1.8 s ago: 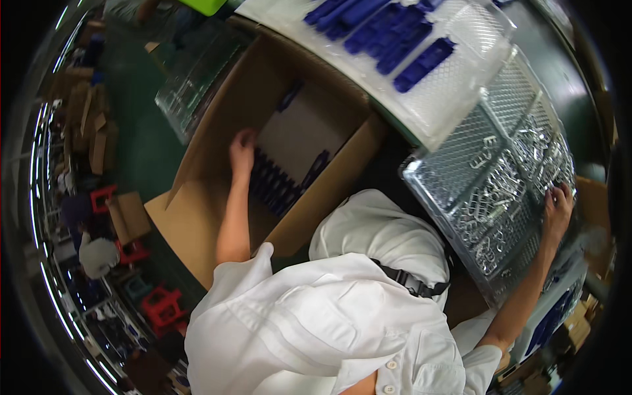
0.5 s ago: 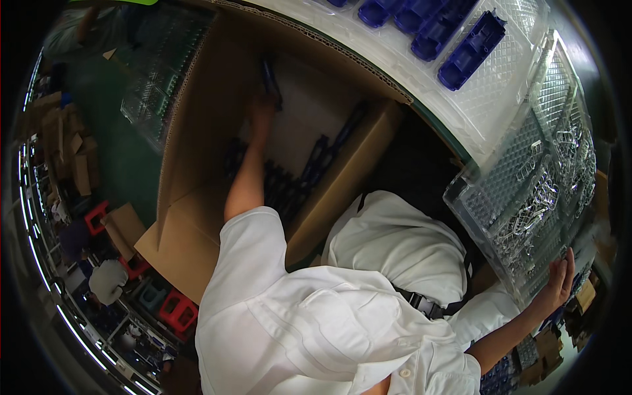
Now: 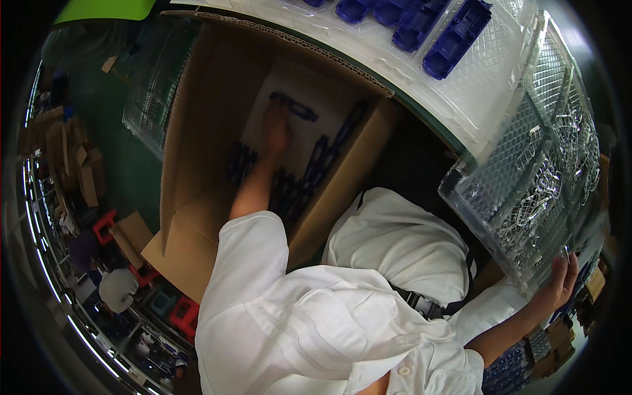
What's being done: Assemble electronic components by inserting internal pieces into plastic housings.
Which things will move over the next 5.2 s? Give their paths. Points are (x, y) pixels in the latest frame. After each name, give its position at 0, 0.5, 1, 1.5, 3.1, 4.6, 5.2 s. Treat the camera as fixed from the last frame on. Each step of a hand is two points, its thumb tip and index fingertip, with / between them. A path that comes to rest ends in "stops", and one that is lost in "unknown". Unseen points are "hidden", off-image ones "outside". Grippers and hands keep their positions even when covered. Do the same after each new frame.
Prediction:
blue plastic housing: (294, 107) (275, 106) (494, 246) (527, 282) (531, 262) hidden hidden
chrome button frame: (565, 251) (544, 266) (544, 315) (540, 298) hidden hidden hidden
left hand: (285, 117)/(282, 100) (281, 108)/(280, 99) (494, 268)/(511, 235) (513, 296)/(532, 276) (531, 286)/(536, 272) unknown
right hand: (567, 260)/(573, 251) (549, 277)/(558, 266) (547, 317)/(562, 315) (548, 295)/(557, 294) (553, 281)/(568, 282) (583, 226)/(590, 219) (576, 181)/(578, 172)

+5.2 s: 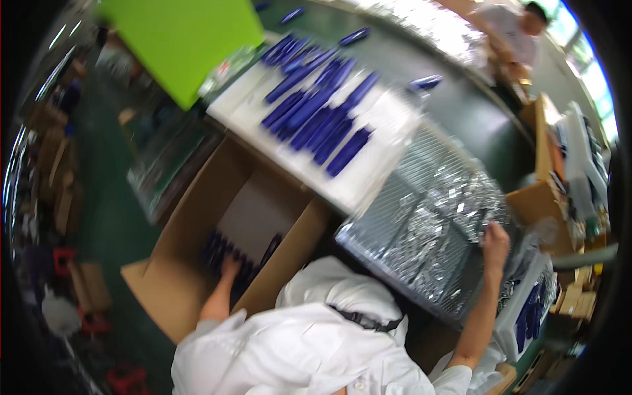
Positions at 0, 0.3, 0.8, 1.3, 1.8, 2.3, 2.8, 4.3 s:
blue plastic housing: hidden hidden hidden hidden (231, 229) (415, 261) (449, 277) (433, 270)
chrome button frame: hidden hidden (487, 258) (484, 276) (478, 282) (485, 283) (480, 290) (464, 294)
left hand: (240, 255)/(236, 250) (245, 271)/(236, 264) (242, 261)/(239, 258) (276, 245)/(267, 245) (223, 211)/(234, 211) (418, 242)/(431, 253) (453, 263)/(458, 272) (431, 272)/(438, 271)
right hand: (490, 230)/(491, 223) (503, 231)/(506, 224) (488, 262)/(491, 255) (487, 280)/(490, 272) (484, 286)/(487, 281) (487, 289)/(491, 281) (482, 296)/(489, 291) (470, 293)/(474, 280)

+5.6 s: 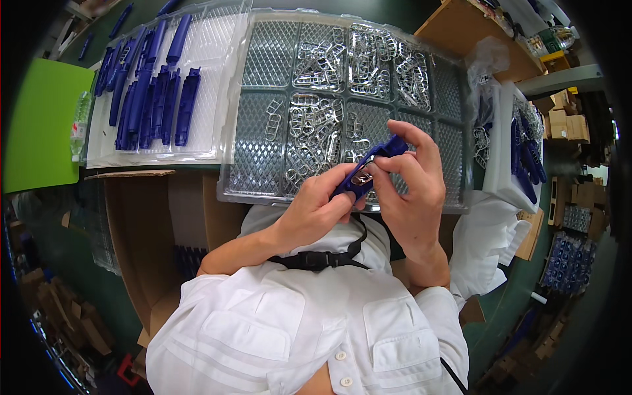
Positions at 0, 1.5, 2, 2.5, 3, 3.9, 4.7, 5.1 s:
blue plastic housing: (365, 170) (389, 187) (387, 169) (402, 188) (387, 205) (392, 203) (393, 174) outside
chrome button frame: (363, 175) (398, 177) (399, 169) (409, 188) (396, 205) (406, 208) (397, 176) outside
left hand: (347, 196)/(367, 173) (342, 198)/(349, 168) (331, 196)/(334, 154) (358, 206)/(360, 170) (349, 204)/(352, 183) (342, 227)/(339, 185) (335, 203)/(328, 163) outside
right hand: (379, 167)/(384, 162) (400, 173)/(423, 162) (396, 165)/(418, 155) (393, 194)/(412, 180) (373, 212)/(401, 200) (394, 203)/(421, 192) (395, 179)/(426, 157) (417, 181)/(433, 161)

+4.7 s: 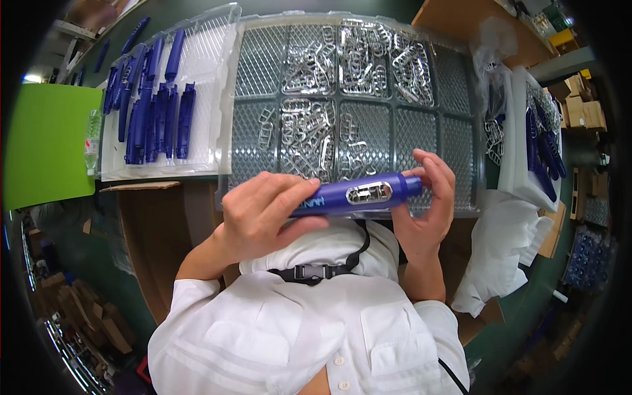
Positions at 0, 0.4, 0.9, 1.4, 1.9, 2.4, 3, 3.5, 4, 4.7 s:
blue plastic housing: (354, 196) outside (118, 31) stops
blue plastic housing: hidden hidden hidden hidden hidden hidden (250, 247) (342, 225) (363, 200) (367, 189)
chrome button frame: (368, 194) outside outside hidden hidden hidden hidden hidden hidden hidden
chrome button frame: hidden hidden hidden hidden (460, 80) (445, 105) (403, 162) (413, 195) (369, 193) (364, 193)
left hand: (324, 216)/(312, 176) outside (221, 58)/(225, 34) (195, 252)/(194, 248) (241, 261)/(240, 259) (217, 257)/(214, 257) (229, 257)/(242, 227) (324, 213)/(353, 196) (344, 189)/(373, 174) (358, 211)/(372, 177)
right hand: (392, 187)/(421, 164) (421, 187)/(436, 166) (458, 148)/(460, 133) (429, 81)/(431, 76) (457, 89)/(456, 77) (447, 116)/(450, 97) (416, 155)/(408, 134) (430, 182)/(432, 174) (388, 187)/(392, 181) (384, 177)/(402, 163)

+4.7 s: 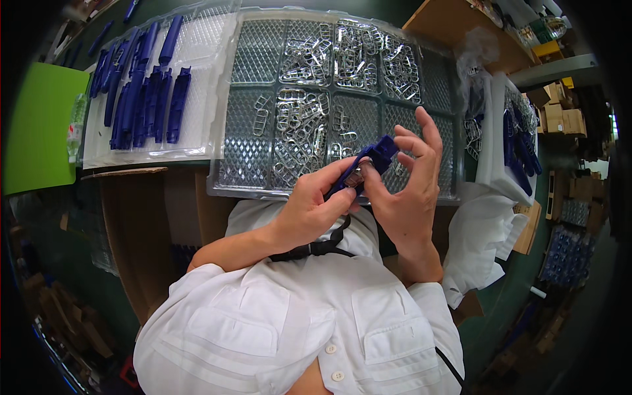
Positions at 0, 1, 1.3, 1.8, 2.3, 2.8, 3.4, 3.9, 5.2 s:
blue plastic housing: (357, 172) (371, 179) (372, 171) outside outside stops
blue plastic housing: hidden hidden hidden hidden hidden hidden hidden (188, 259) (334, 188)
chrome button frame: (357, 174) (390, 177) (389, 170) hidden hidden hidden hidden hidden hidden
chrome button frame: hidden hidden hidden hidden hidden hidden (439, 96) (392, 130) (344, 181)
left hand: (350, 192)/(363, 160) (336, 199)/(350, 161) (335, 190)/(348, 151) outside (109, 89)/(115, 83) (172, 262)/(175, 258) (225, 261)/(222, 263) (186, 259)/(189, 253) (319, 177)/(346, 179)
right hand: (377, 157)/(394, 145) (397, 176)/(417, 164) (393, 166)/(414, 155) (415, 161)/(422, 144) (426, 106)/(425, 96) (424, 81)/(424, 74) (443, 99)/(441, 88) (399, 128)/(398, 118) (361, 174)/(364, 168)

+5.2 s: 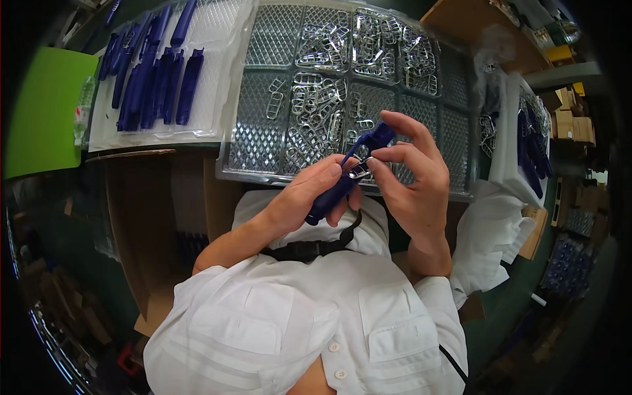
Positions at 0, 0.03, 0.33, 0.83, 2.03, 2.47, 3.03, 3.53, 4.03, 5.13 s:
blue plastic housing: (349, 175) (348, 175) (347, 181) (356, 174) (368, 169) (327, 6) outside hidden hidden hidden
chrome button frame: (360, 168) (359, 165) (354, 171) (360, 171) (393, 168) outside outside hidden hidden hidden
chrome button frame: hidden hidden hidden hidden hidden hidden hidden (446, 78) (462, 71) (373, 149)
left hand: (335, 163)/(361, 167) (336, 163)/(361, 170) (335, 169)/(356, 179) (346, 184)/(349, 184) (332, 190)/(336, 145) (302, 21)/(290, 6) (153, 11)/outside (154, 249)/(158, 240) (212, 251)/(207, 251) (251, 177)/(285, 158)
right hand: (378, 162)/(382, 155) (376, 162)/(380, 155) (370, 162)/(375, 157) (370, 166)/(378, 141) (401, 164)/(427, 156) (427, 154)/(443, 135) (453, 115)/(456, 102) (443, 76)/(449, 75) (466, 78)/(462, 76) (388, 145)/(391, 132)

